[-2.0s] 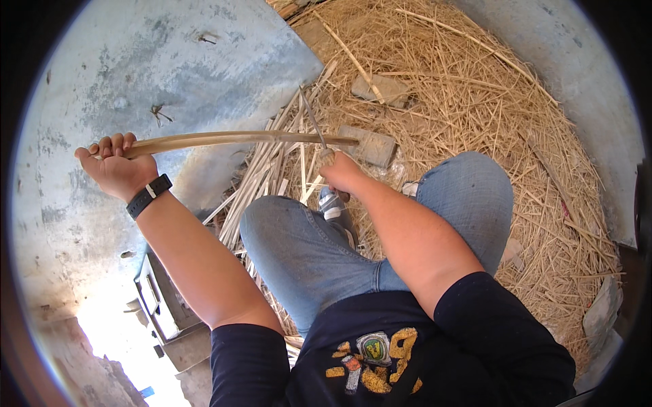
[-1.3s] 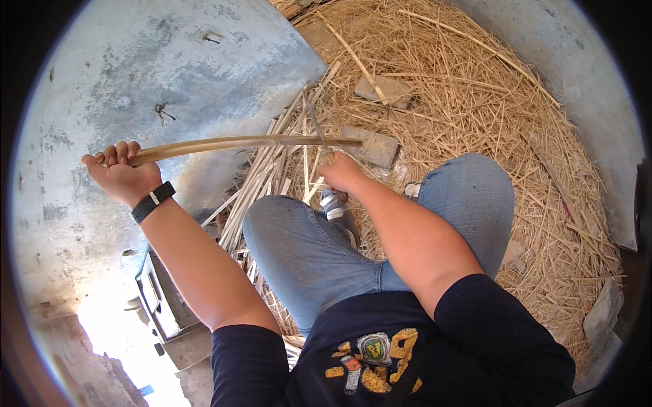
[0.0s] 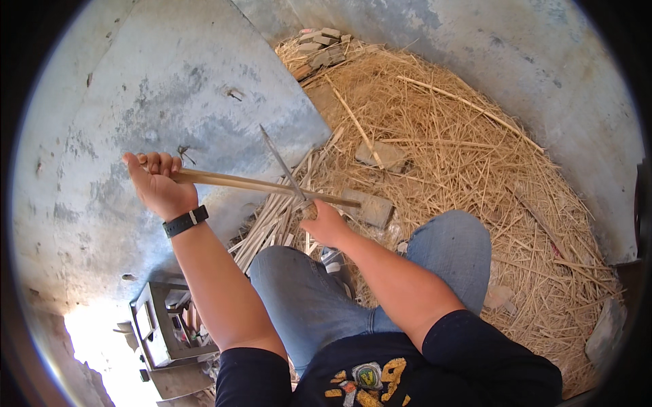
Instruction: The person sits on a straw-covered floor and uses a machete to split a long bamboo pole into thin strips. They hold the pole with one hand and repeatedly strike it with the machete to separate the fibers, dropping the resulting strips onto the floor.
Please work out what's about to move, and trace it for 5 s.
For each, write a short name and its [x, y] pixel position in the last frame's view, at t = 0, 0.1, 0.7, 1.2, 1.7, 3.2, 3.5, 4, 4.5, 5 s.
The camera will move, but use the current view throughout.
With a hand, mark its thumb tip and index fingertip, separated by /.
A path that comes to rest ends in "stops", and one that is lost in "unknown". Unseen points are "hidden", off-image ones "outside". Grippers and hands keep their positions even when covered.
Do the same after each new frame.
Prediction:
machete: [290, 178] [311, 195] [317, 200] [317, 193] [288, 182] [337, 208] [338, 208] [344, 209] [311, 205] [324, 201]
left hand: [125, 155]/[145, 164] [126, 155]/[145, 164] [122, 168]/[140, 177] [127, 150]/[145, 161] [119, 155]/[143, 162] [115, 189]/[137, 185] [120, 180]/[139, 181] [124, 175]/[140, 175] [123, 172]/[139, 166] [122, 183]/[140, 180]
right hand: [306, 221]/[314, 209] [323, 223]/[330, 213] [321, 228]/[326, 216] [319, 221]/[327, 215] [304, 223]/[311, 211] [333, 235]/[337, 227] [331, 235]/[333, 228] [337, 236]/[337, 223] [314, 233]/[317, 221] [328, 235]/[337, 227]

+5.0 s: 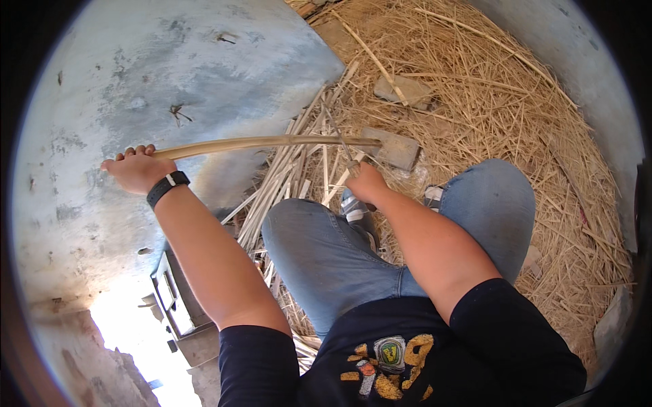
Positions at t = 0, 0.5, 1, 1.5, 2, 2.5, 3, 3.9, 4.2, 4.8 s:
long bamboo strip: [250, 141] [242, 142] [243, 126] [241, 127] [246, 135] [247, 132] [240, 128] [240, 122] [246, 124] [245, 116]
machete: [341, 142] [343, 141] [304, 120] [276, 129] [259, 143] [260, 136] [250, 129] [283, 120] [317, 121] [344, 134]
left hand: [104, 168]/[123, 157] [101, 169]/[123, 152] [93, 154]/[113, 124] [99, 142]/[120, 129] [104, 155]/[121, 146] [100, 145]/[118, 138] [97, 137]/[119, 131] [98, 128]/[119, 118] [100, 133]/[120, 124] [101, 121]/[121, 112]
right hand: [347, 181]/[358, 171] [347, 179]/[356, 173] [317, 172]/[322, 160] [305, 183]/[309, 166] [294, 190]/[297, 162] [297, 187]/[298, 159] [295, 183]/[298, 165] [311, 171]/[313, 155] [336, 168]/[342, 153] [344, 172]/[351, 160]

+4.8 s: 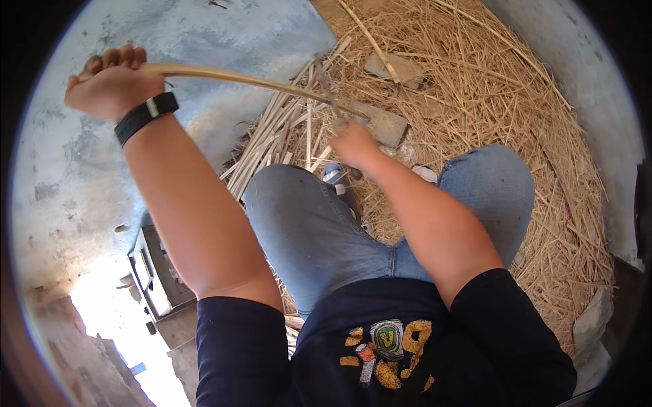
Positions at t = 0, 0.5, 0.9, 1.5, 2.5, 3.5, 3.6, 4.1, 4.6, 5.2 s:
long bamboo strip: [232, 76] [229, 97] [235, 91] [242, 88] [241, 84] [230, 105] [227, 102] [225, 101] [230, 101] [236, 105]
machete: [332, 105] [304, 101] [326, 102] [343, 114] [297, 95] [253, 100] [275, 95] [315, 98] [328, 106] [329, 111]
left hand: [82, 81]/[103, 70] [82, 114]/[99, 105] [79, 104]/[97, 96] [78, 99]/[97, 88] [77, 93]/[95, 84] [81, 132]/[91, 135] [80, 128]/[91, 131] [76, 126]/[89, 133] [77, 129]/[91, 134] [80, 131]/[94, 129]
right hand: [330, 144]/[338, 133] [314, 147]/[322, 133] [334, 146]/[341, 137] [338, 148]/[346, 137] [311, 146]/[316, 129] [296, 140]/[296, 128] [313, 138]/[310, 130] [330, 134]/[332, 131] [335, 141]/[341, 131] [332, 149]/[340, 141]

